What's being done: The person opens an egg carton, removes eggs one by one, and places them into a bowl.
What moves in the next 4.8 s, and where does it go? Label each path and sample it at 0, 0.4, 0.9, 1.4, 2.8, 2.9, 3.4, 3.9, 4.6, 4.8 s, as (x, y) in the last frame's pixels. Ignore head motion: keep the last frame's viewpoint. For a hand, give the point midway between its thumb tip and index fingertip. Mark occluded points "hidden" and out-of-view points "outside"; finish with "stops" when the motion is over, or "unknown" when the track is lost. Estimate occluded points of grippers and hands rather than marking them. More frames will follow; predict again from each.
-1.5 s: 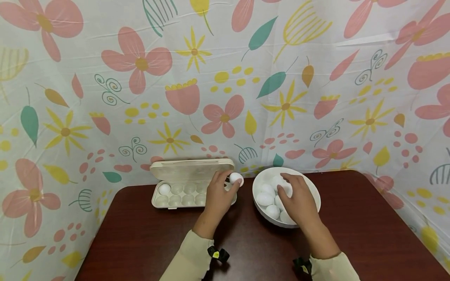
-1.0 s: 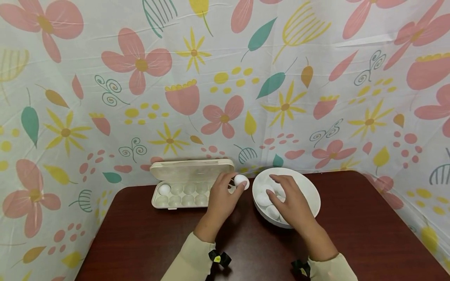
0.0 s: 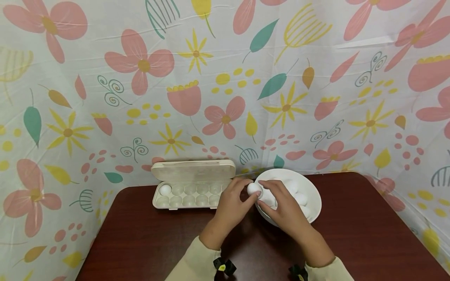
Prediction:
white egg: (255, 190) (257, 192) (257, 192) (259, 192) (271, 186) (273, 186) (275, 186) (277, 188) stops
left hand: (264, 188) (267, 190) (268, 190) (265, 188) (229, 184) (226, 184) (214, 184) (204, 185) (192, 185) (189, 185)
right hand: (266, 193) (265, 194) (265, 194) (266, 193) (277, 187) (279, 186) (282, 186) (284, 188) stops

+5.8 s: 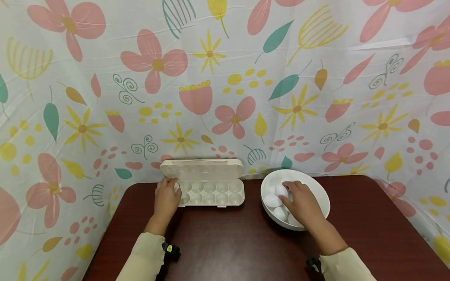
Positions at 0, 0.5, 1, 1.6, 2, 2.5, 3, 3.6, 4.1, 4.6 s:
white egg: (176, 186) (176, 186) (175, 186) (174, 187) (175, 187) (174, 186) (175, 184) (181, 184) (191, 186) (204, 192)
left hand: (186, 184) (184, 184) (184, 184) (183, 184) (183, 184) (183, 184) (184, 183) (190, 182) (200, 185) (212, 190)
right hand: (289, 190) (288, 189) (287, 188) (287, 192) (287, 193) (287, 193) (288, 191) (286, 189) (281, 191) (268, 198)

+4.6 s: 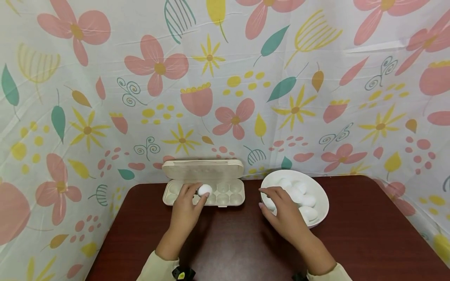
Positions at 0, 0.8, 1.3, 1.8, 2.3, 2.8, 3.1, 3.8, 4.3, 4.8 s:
white egg: (205, 191) (223, 198) (235, 203) (241, 207) (244, 206) (255, 200) (261, 199) (275, 200) (282, 203) (286, 204)
left hand: (213, 190) (233, 197) (245, 202) (250, 206) (249, 205) (246, 203) (245, 201) (241, 199) stops
right hand: (267, 198) (250, 206) (249, 208) (249, 208) (253, 208) (263, 202) (270, 200) (284, 201) (291, 203) (294, 205)

